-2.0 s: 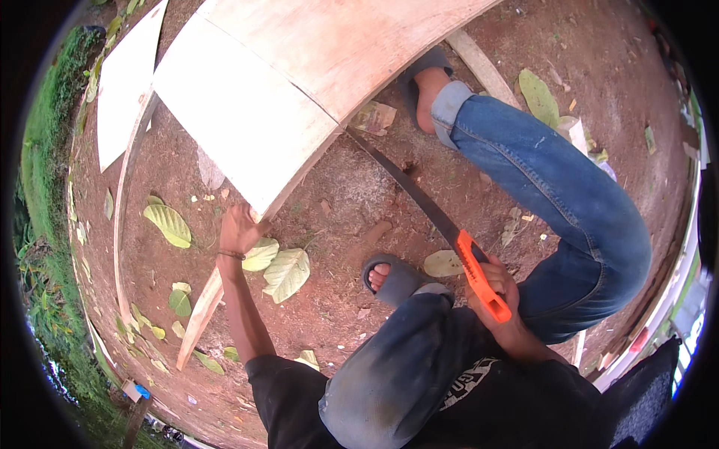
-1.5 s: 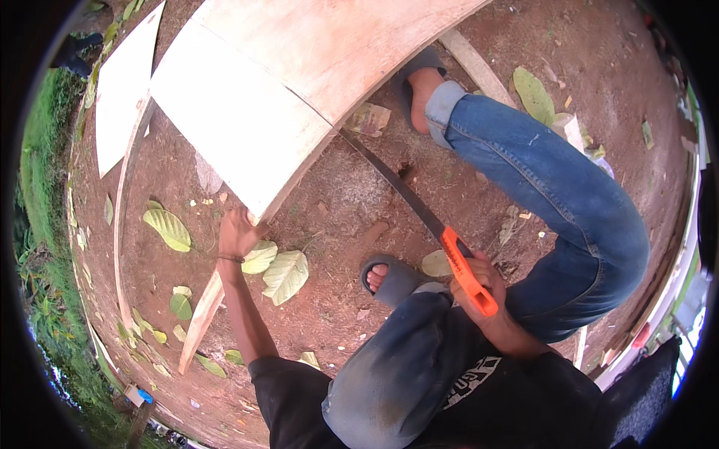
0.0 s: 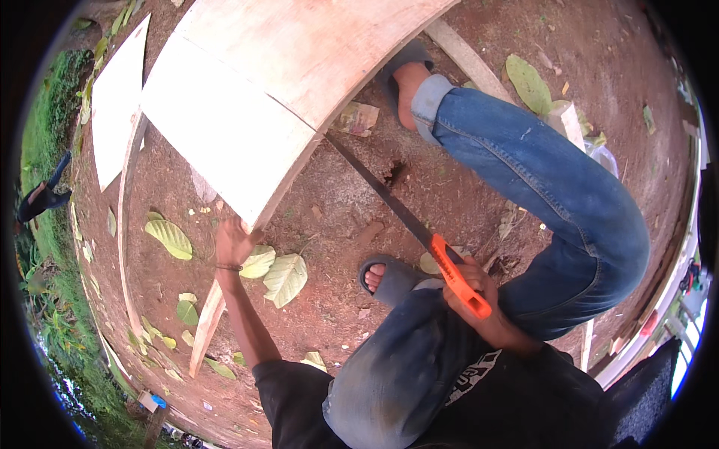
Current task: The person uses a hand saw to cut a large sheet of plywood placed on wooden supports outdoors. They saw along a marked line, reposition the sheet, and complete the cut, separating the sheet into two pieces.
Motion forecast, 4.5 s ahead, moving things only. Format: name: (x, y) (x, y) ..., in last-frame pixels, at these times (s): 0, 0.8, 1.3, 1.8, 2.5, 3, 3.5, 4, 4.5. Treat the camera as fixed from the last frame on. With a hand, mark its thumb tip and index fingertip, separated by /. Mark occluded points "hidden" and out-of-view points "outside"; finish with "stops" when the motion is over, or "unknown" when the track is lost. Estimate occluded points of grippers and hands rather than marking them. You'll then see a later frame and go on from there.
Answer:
hand saw with orange handle: (419, 230) (404, 211) (404, 214) (425, 230) (503, 254) outside (228, 51) (188, 112) (220, 18)
left hand: (257, 227)/(241, 232) (257, 229)/(246, 224) (254, 234)/(244, 230) (260, 229)/(243, 234) (246, 242)/(229, 233) (208, 312)/(212, 290) (206, 311)/(211, 292) (206, 308)/(213, 295) (204, 302)/(212, 289)
right hand: (471, 248)/(474, 256) (459, 240)/(447, 235) (453, 240)/(463, 255) (468, 250)/(440, 238) (587, 328)/(566, 296) (509, 37)/(518, 43) (295, 88)/(239, 62) (252, 132)/(209, 128) (266, 40)/(242, 10)

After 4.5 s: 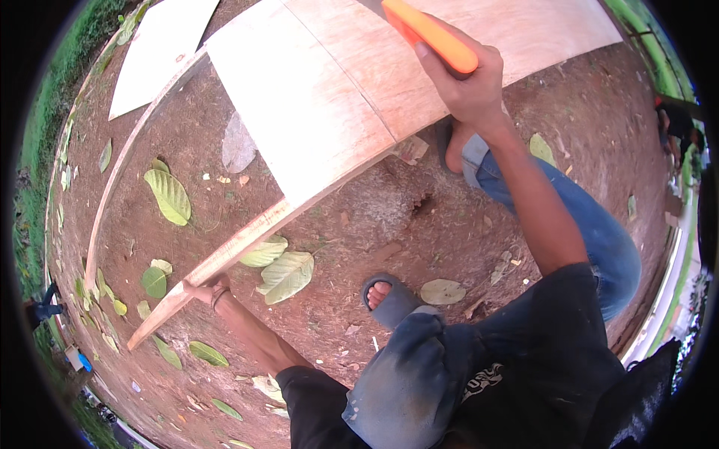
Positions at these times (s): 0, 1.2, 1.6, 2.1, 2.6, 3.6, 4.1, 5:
hand saw with orange handle: (395, 11) (500, 75) (510, 99) (598, 229) (501, 342) (55, 179) (219, 34) outside
left hand: (180, 278)/(190, 267) (180, 275)/(193, 291) (329, 278)/(330, 283) outside unknown
right hand: (418, 52)/(417, 18) (506, 124)/(504, 134) (544, 166)/(548, 181) (608, 263)/(613, 276) (501, 346)/(502, 356) unknown

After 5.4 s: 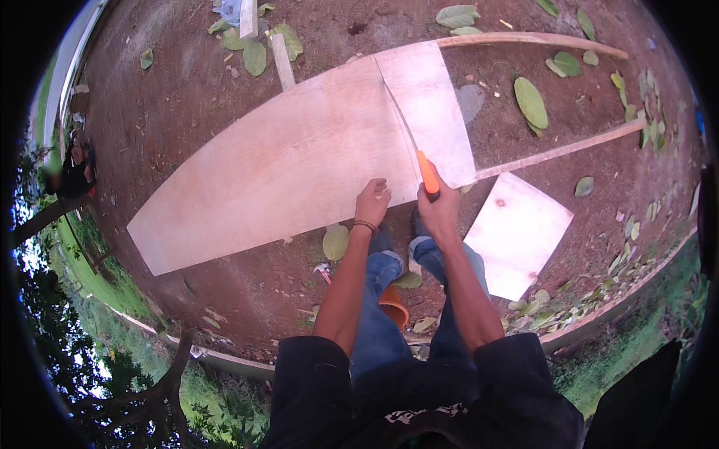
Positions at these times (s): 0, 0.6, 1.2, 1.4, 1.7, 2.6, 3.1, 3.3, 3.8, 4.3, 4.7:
hand saw with orange handle: (413, 144) (424, 160) (418, 160) (413, 150) (418, 154) (415, 161) (409, 145) (425, 165) (408, 141) (410, 149) (414, 131)
left hand: (389, 191)/(382, 181) (412, 173)/(368, 160) (381, 103)/(373, 79) (387, 112)/(378, 85) unknown
right hand: (422, 185)/(429, 158) (436, 200)/(441, 180) (424, 202)/(430, 179) (422, 193)/(425, 170) (425, 193)/(427, 173) (426, 198)/(429, 178) (425, 190)/(427, 167) (428, 199)/(431, 178) (420, 186)/(422, 161) (419, 185)/(421, 159) (425, 171)/(425, 173)

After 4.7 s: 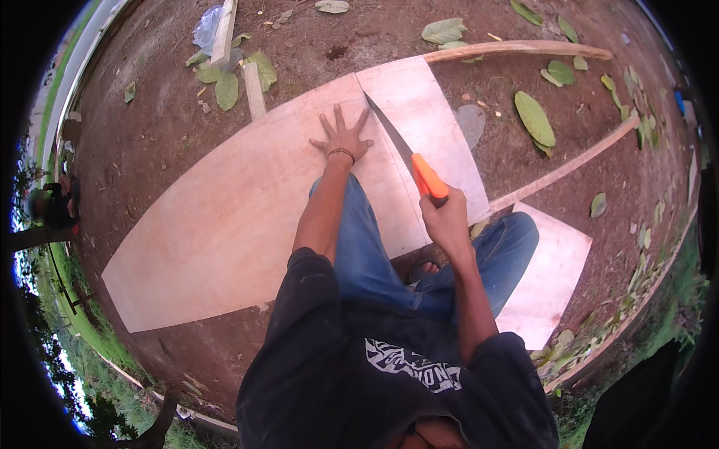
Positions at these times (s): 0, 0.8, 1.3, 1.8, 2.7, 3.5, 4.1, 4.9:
hand saw with orange handle: (407, 153) (404, 172) (407, 186) (399, 162) (395, 166) (414, 196) (404, 176) (409, 165)
right hand: (428, 206)/(426, 210) (421, 221)/(420, 187) (422, 232)/(426, 195) (420, 222)/(421, 188) (414, 223)/(414, 187) (423, 236)/(425, 199) (420, 220)/(421, 186) (436, 208)/(437, 210)

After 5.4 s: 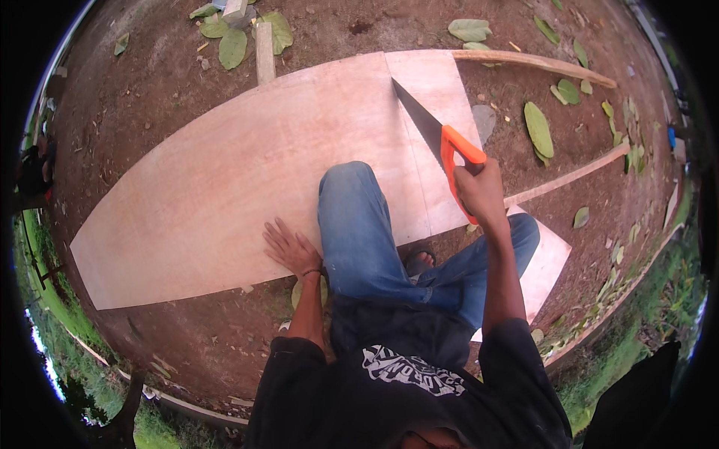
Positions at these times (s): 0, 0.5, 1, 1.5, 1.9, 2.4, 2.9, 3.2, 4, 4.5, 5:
hand saw with orange handle: (436, 137) (455, 156) (441, 144) (436, 141) (434, 130) (450, 183) (429, 134) (425, 133) (428, 140) (421, 156) (440, 185)
right hand: (465, 176)/(464, 180) (472, 181)/(473, 192) (462, 173)/(462, 184) (457, 184)/(458, 194) (454, 163)/(455, 174) (461, 213)/(461, 226) (443, 197)/(441, 202) (440, 182)/(440, 187) (442, 189)/(443, 198) (430, 192)/(431, 197) (449, 219)/(449, 229)

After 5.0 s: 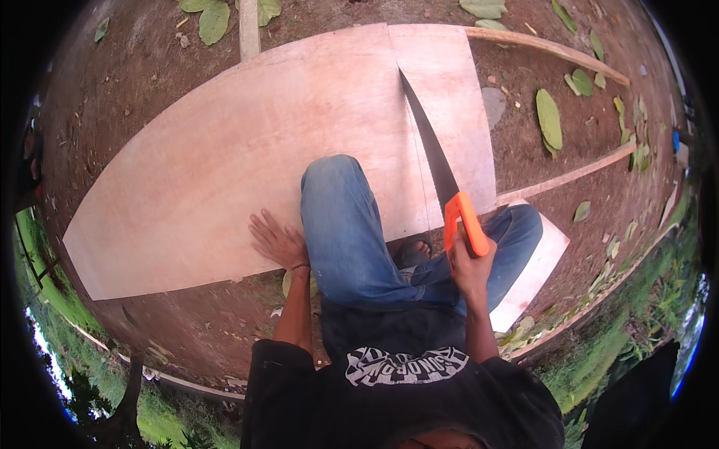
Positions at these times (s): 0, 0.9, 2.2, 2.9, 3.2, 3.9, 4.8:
hand saw with orange handle: (444, 180) (429, 131) (438, 149) (427, 132) (443, 205) (435, 199) (440, 216)
right hand: (451, 218)/(450, 228) (442, 176)/(439, 193) (445, 196)/(444, 206) (431, 182)/(434, 155) (442, 250)/(453, 215) (436, 246)/(444, 211) (444, 252)/(452, 221)

